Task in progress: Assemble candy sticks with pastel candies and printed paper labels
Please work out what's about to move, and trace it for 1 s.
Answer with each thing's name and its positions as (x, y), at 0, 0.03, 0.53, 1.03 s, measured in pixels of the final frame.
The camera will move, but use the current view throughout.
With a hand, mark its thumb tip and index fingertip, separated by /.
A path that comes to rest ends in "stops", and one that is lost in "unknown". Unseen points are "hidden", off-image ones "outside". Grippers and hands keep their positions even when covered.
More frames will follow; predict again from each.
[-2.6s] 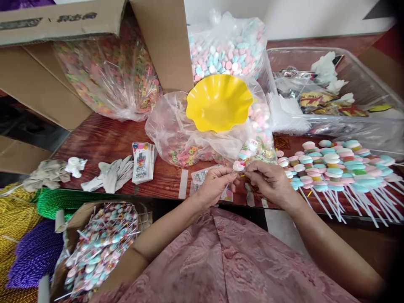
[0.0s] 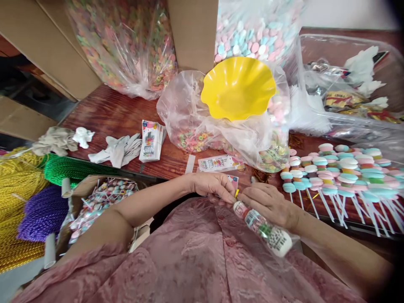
candy stick in printed clear wrapper: (259, 226) (258, 229) (248, 222) (227, 176)
gold twist tie: (237, 194) (235, 196) (231, 179) (226, 161)
left hand: (238, 206)/(229, 207) (237, 209)/(227, 209) (224, 199)/(220, 189) (248, 144)/(252, 139)
right hand: (250, 209)/(234, 203) (250, 209)/(234, 203) (235, 198)/(229, 200) (236, 163)/(237, 172)

